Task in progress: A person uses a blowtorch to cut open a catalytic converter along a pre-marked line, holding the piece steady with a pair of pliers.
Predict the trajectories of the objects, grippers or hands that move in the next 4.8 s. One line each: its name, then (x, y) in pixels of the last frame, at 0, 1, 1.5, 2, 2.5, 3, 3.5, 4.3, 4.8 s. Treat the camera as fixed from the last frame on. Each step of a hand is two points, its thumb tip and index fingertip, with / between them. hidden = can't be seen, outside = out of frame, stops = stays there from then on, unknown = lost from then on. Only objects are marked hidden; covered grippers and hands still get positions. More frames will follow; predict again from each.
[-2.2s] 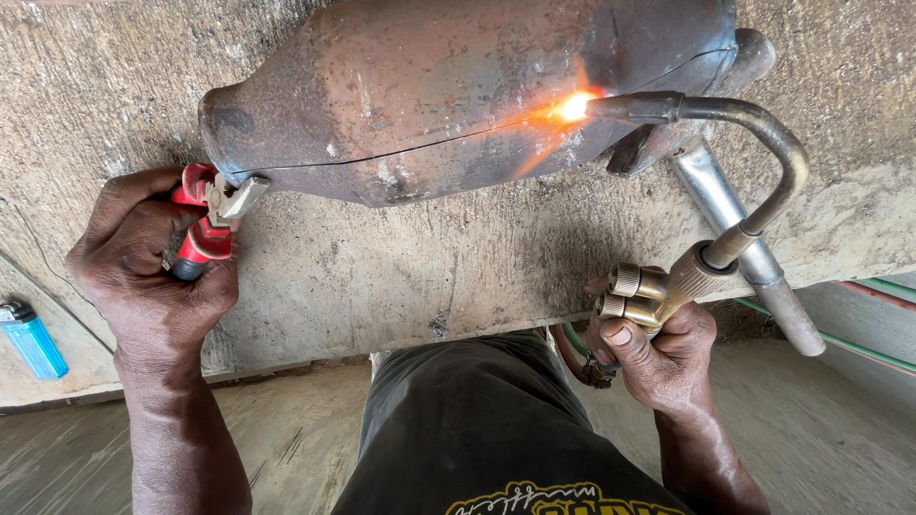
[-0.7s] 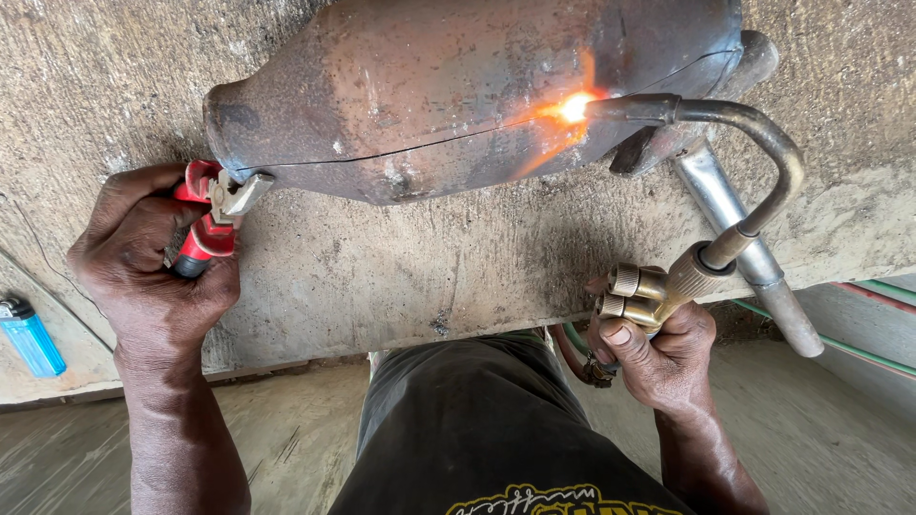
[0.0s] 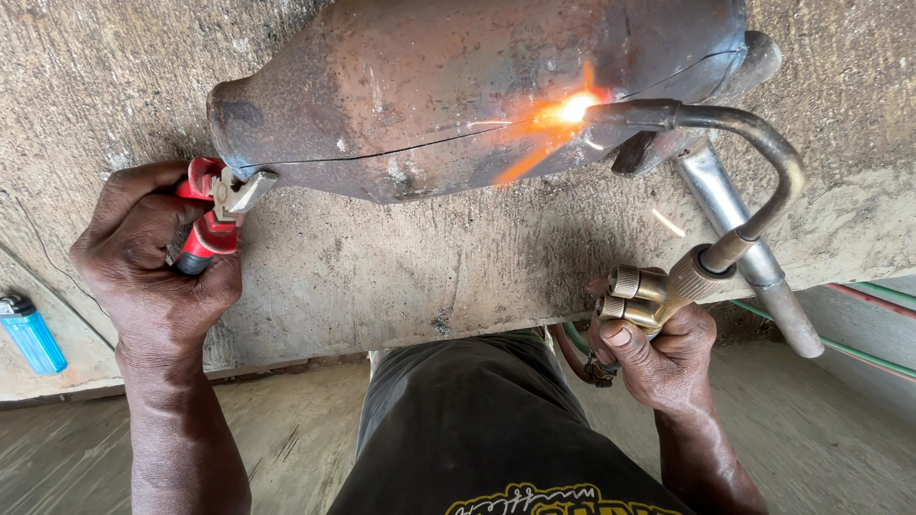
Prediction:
brass gas torch: (716, 260) (734, 251) (725, 254) (729, 253) (727, 253) (725, 253) stops
left hand: (222, 199)/(223, 199) (217, 200)/(223, 208) (217, 204)/(222, 206) (216, 207)/(222, 209) (215, 201)/(222, 222) (220, 200)/(222, 210) (217, 212)/(218, 217) (217, 210)/(216, 225) (219, 209)/(222, 217)

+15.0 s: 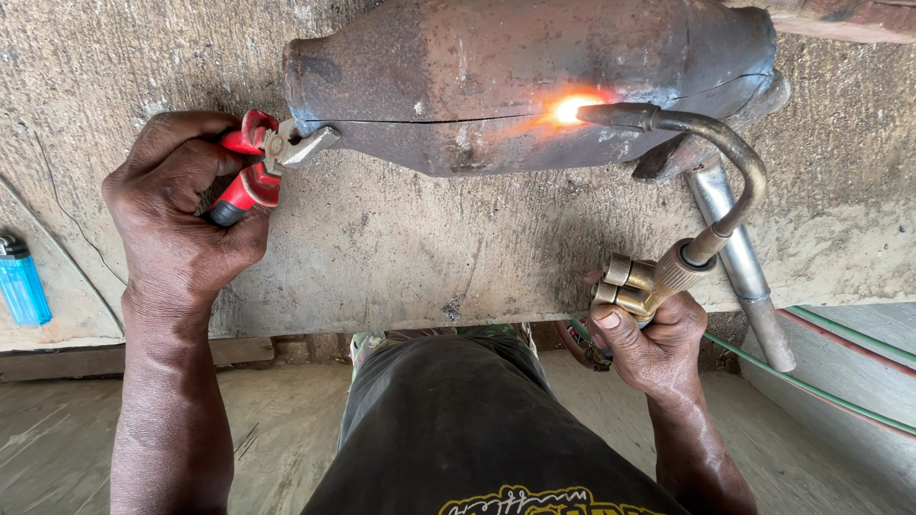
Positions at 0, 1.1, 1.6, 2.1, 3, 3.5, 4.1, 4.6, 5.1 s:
right hand: (601, 309)/(596, 277) (600, 309)/(597, 275) (598, 310)/(593, 276) (597, 310)/(597, 272) (596, 307)/(598, 276) (596, 310)/(594, 277) (595, 307)/(597, 276) (589, 310)/(585, 279) (589, 311)/(588, 295)

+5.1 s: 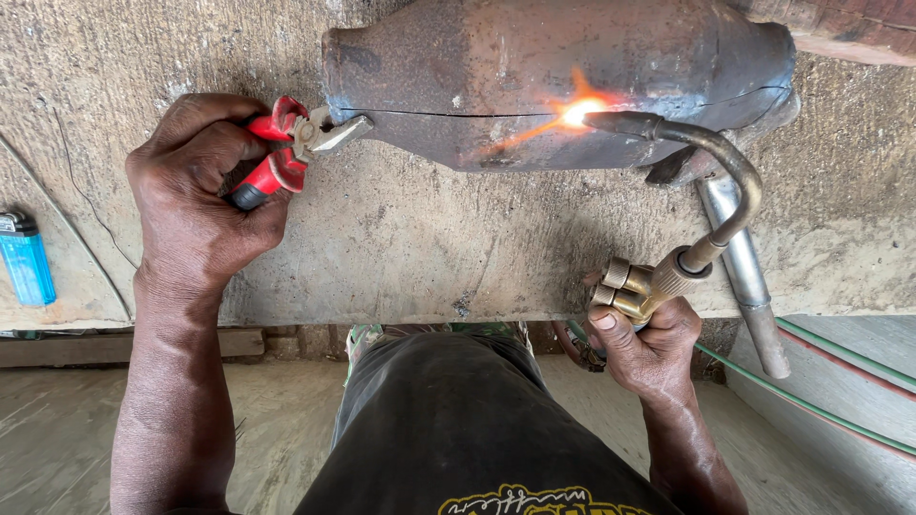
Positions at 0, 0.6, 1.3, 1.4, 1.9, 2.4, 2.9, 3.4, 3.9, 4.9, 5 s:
right hand: (599, 312)/(598, 297) (599, 307)/(592, 280) (596, 308)/(594, 280) (596, 310)/(594, 290) (595, 307)/(596, 277) stops

